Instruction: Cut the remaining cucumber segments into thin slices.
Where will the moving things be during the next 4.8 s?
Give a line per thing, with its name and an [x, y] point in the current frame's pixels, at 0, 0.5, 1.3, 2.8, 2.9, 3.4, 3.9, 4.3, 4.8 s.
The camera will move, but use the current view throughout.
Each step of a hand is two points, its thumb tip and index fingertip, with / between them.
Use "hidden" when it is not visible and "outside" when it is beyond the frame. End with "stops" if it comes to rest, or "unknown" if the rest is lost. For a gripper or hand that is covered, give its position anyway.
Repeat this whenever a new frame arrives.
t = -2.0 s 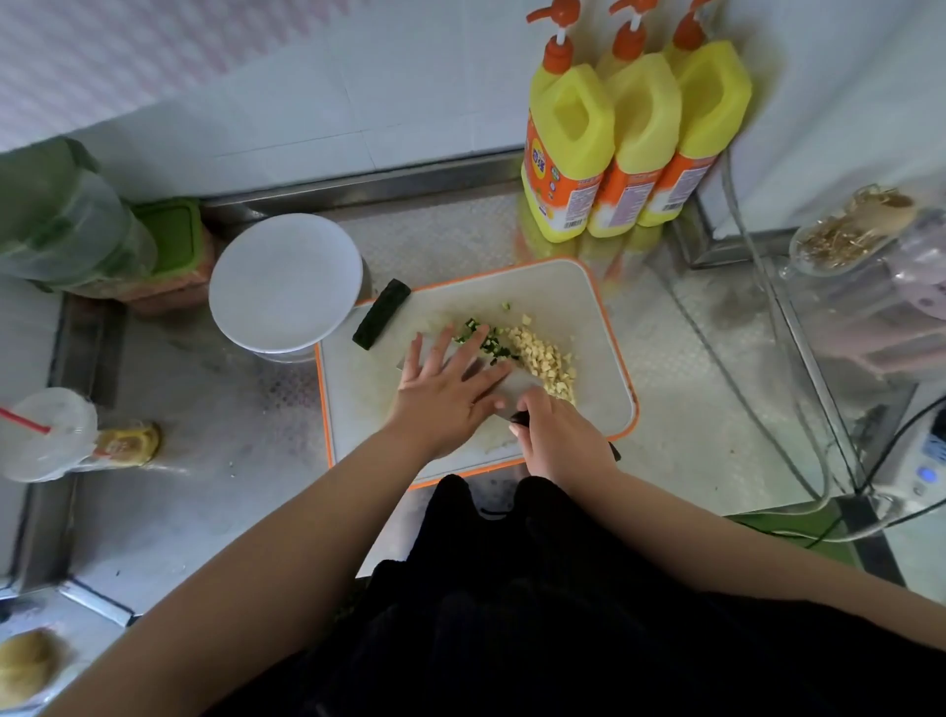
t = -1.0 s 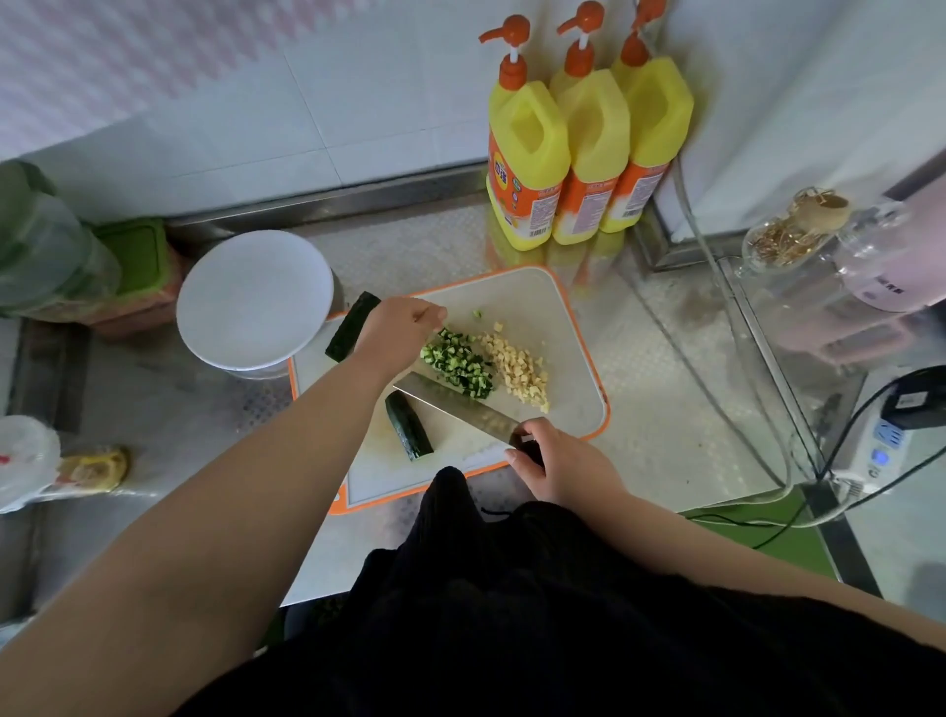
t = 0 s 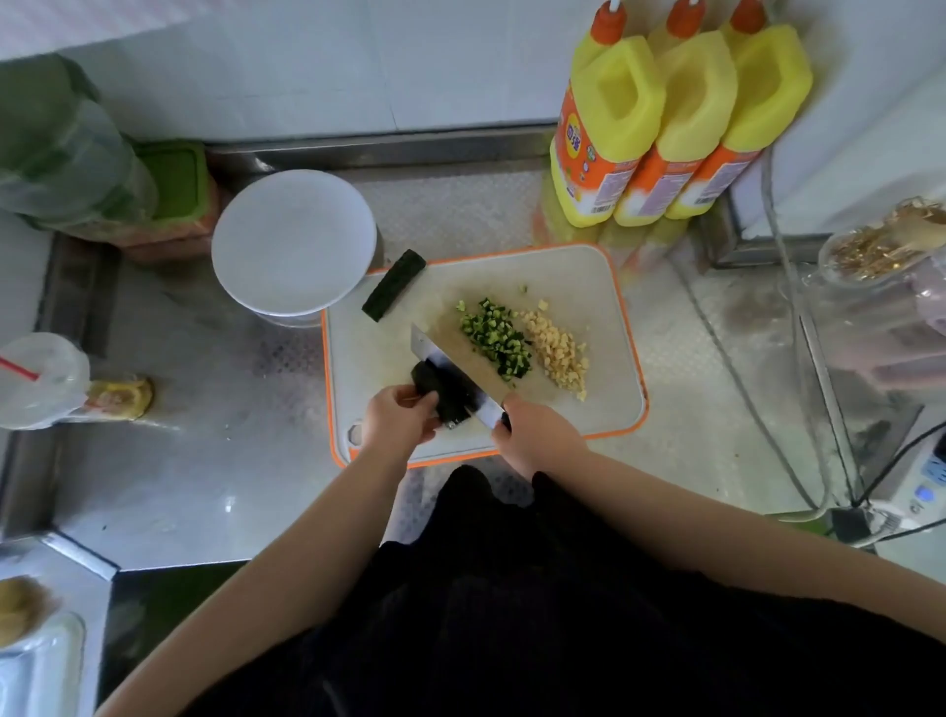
kitchen cleaver with black handle: [467, 386] [459, 369] [445, 373] [456, 376] [456, 377] [453, 379] stops
right hand: [498, 418]/[507, 422] [488, 407]/[499, 416] [483, 418]/[489, 427] [491, 416]/[498, 424] [491, 419]/[498, 425] [488, 423]/[495, 427] [488, 422]/[488, 422] [489, 425]/[488, 423] [479, 430]/[485, 407]

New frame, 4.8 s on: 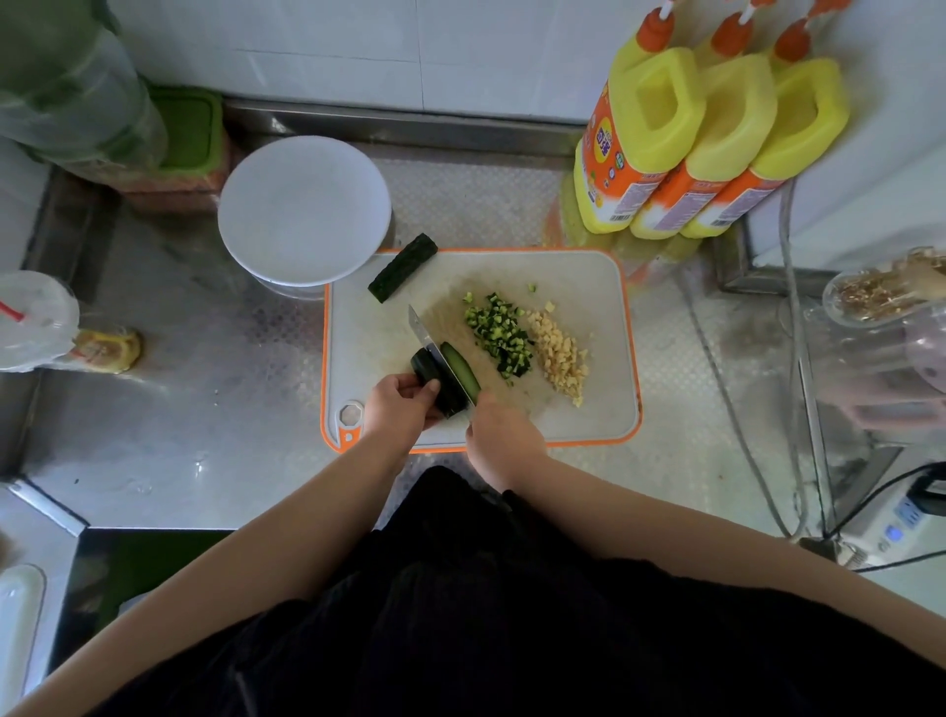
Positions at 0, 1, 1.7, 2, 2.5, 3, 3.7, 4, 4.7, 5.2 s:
right hand: [473, 423]/[482, 402] [486, 417]/[496, 429] [483, 423]/[488, 428] [477, 420]/[478, 424] [477, 426]/[483, 419] [477, 421]/[477, 421] [481, 416]/[483, 411] [483, 424]/[486, 425] [471, 422]/[471, 427] [467, 426]/[468, 423]

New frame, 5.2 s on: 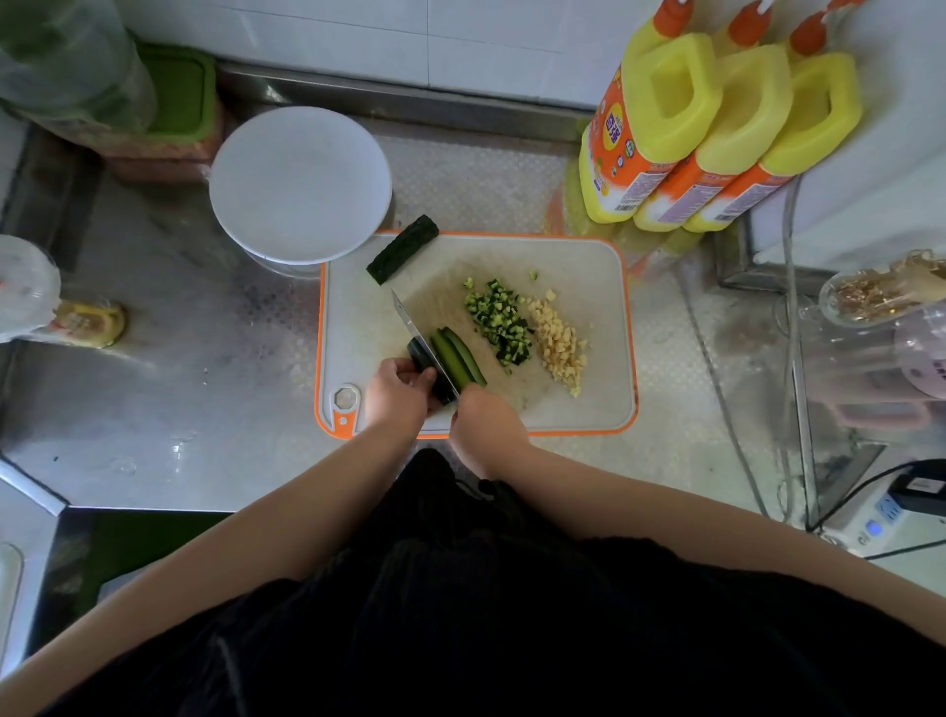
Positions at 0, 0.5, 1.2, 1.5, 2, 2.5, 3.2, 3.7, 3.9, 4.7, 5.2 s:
right hand: [466, 413]/[466, 410] [477, 423]/[478, 414] [454, 416]/[459, 383] [461, 409]/[473, 367] [468, 399]/[484, 424] [467, 402]/[483, 422] [467, 402]/[478, 420] [466, 408]/[473, 422] [461, 402]/[464, 414] [475, 417]/[476, 418] [474, 421]/[475, 417]

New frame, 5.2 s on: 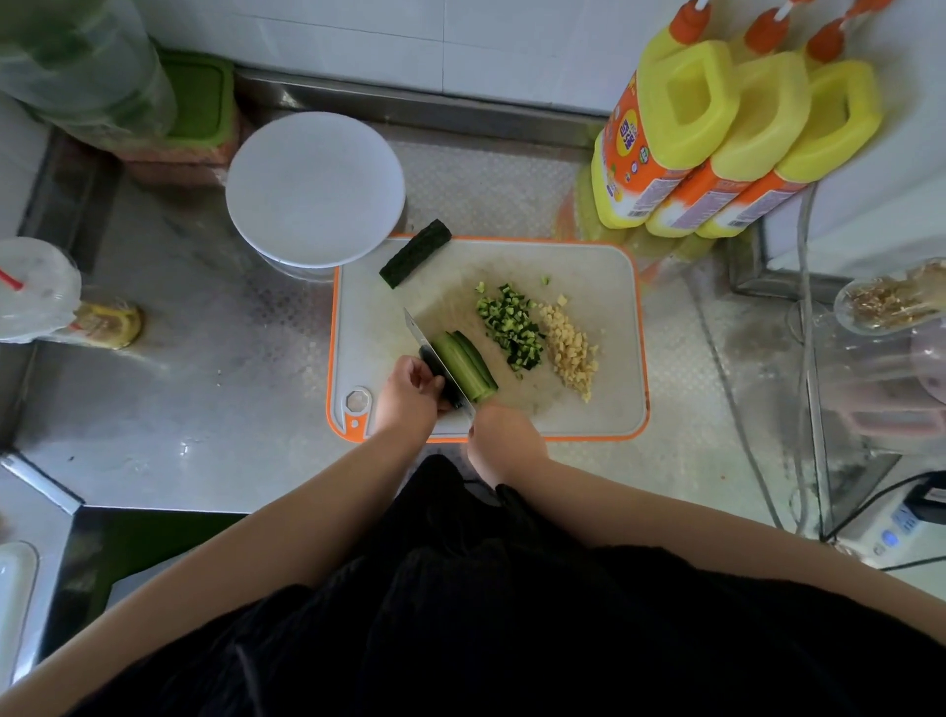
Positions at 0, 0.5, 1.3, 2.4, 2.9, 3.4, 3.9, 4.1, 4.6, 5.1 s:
right hand: [485, 426]/[485, 422] [465, 424]/[460, 384] [485, 420]/[491, 421] [478, 406]/[493, 423] [476, 407]/[490, 424] [479, 416]/[480, 430] [479, 416]/[475, 426] stops

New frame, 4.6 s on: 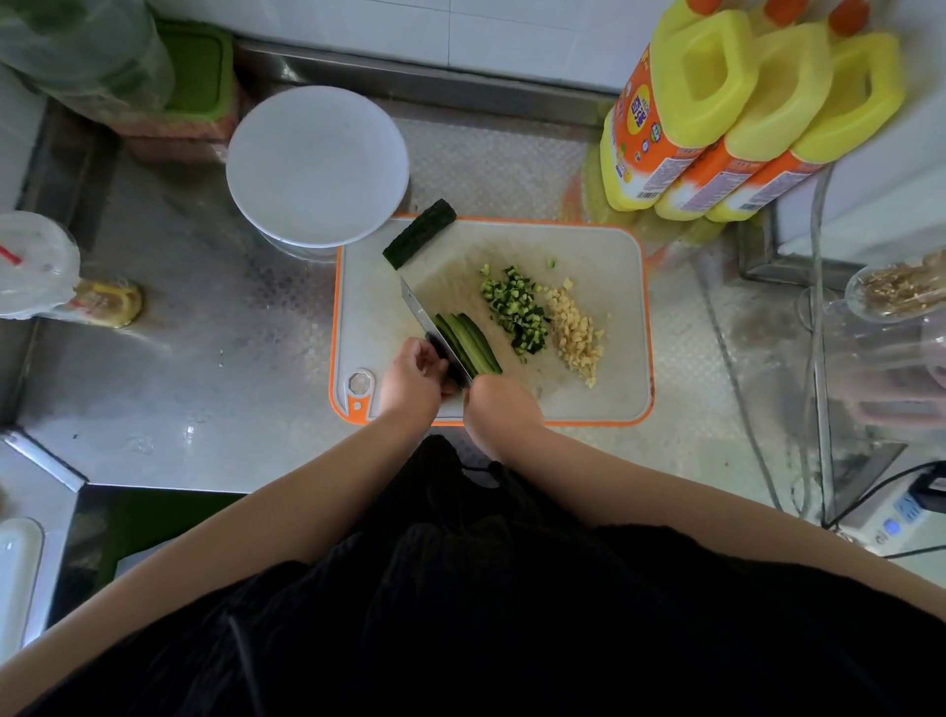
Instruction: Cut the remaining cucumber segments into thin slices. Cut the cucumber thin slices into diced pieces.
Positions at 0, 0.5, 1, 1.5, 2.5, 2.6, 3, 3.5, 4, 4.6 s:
kitchen cleaver with black handle: [440, 339] [445, 340] [450, 354] [459, 345] [503, 338] [489, 338] [459, 354] [454, 360] [453, 360] [539, 298]
cucumber segment: [445, 362] [446, 362] [442, 364] [445, 361] [434, 369] [424, 387] [427, 386] stops
left hand: [438, 362]/[438, 362] [441, 359]/[437, 359] [440, 356]/[426, 352] [440, 357]/[423, 352] [429, 372]/[438, 355] [422, 389]/[426, 365] [412, 396]/[423, 361] [410, 383]/[413, 368] [407, 392]/[421, 372] [464, 346]/[479, 328]
right hand: [483, 397]/[479, 404] [487, 402]/[484, 406] [491, 405]/[488, 403] [494, 391]/[502, 404] [531, 389]/[547, 404] [525, 391]/[544, 402] [503, 393]/[519, 402] [495, 393]/[511, 405] [490, 394]/[503, 404] [549, 352]/[561, 373]

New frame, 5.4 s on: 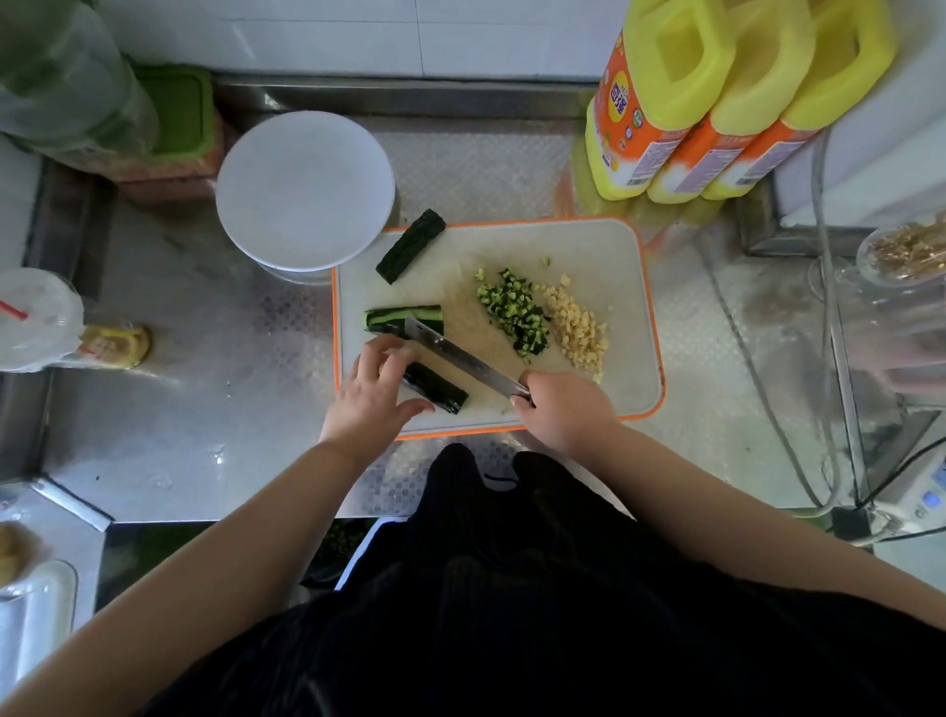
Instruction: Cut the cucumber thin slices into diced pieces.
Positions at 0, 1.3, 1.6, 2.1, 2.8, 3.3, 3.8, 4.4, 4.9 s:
kitchen cleaver with black handle: [475, 365] [488, 350] [492, 347] [481, 373] [463, 365] [462, 367] [496, 343] [477, 370] [479, 364]
cucumber segment: [432, 386] [466, 383] [463, 380] [452, 379] [452, 380] [448, 381] [458, 383] [453, 382] [463, 385]
left hand: [425, 407]/[412, 357] [488, 401]/[478, 370] [477, 403]/[464, 377] [443, 404]/[444, 383] [448, 385]/[447, 383] [441, 400]/[445, 387] [435, 404]/[443, 365] [441, 385]/[435, 368] [473, 406]/[452, 384]
right hand: [516, 389]/[532, 399] [539, 375]/[547, 384] [540, 374]/[547, 381] [531, 392]/[541, 401] [515, 390]/[522, 400] [514, 399]/[527, 407] [536, 376]/[552, 385] [517, 392]/[535, 404] [513, 401]/[527, 412]

